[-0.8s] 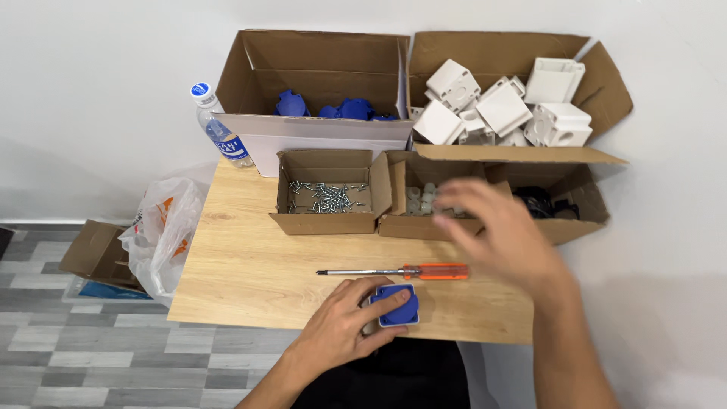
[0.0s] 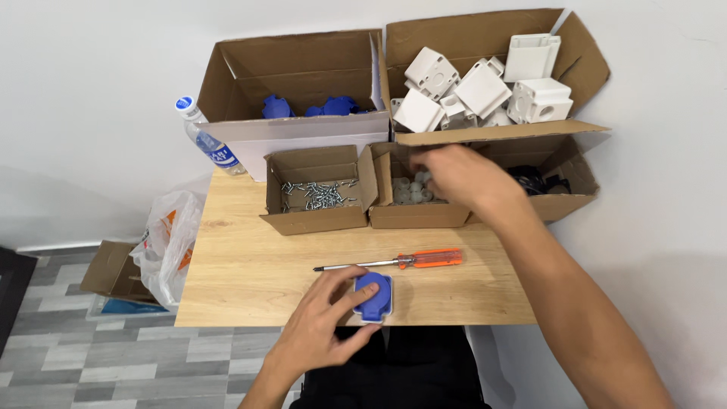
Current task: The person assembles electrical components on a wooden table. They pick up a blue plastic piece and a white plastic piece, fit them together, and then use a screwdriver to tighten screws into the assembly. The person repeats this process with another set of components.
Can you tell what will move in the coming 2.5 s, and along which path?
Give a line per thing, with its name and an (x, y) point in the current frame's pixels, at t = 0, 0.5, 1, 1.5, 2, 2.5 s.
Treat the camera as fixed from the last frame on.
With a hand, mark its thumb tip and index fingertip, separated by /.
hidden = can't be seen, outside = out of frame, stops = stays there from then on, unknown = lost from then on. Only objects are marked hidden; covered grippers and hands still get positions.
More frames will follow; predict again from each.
small white plastic cap: hidden (455, 253) (413, 293) (395, 298) (390, 297) (388, 299)
left hand: (376, 324)/(376, 286) (378, 323)/(372, 285) (383, 322)/(364, 277) (379, 320)/(358, 277) stops
right hand: (440, 183)/(412, 162) (457, 268)/(450, 249) (417, 303)/(411, 292) (398, 308)/(395, 296) (400, 304)/(394, 302) (398, 320)/(391, 310)

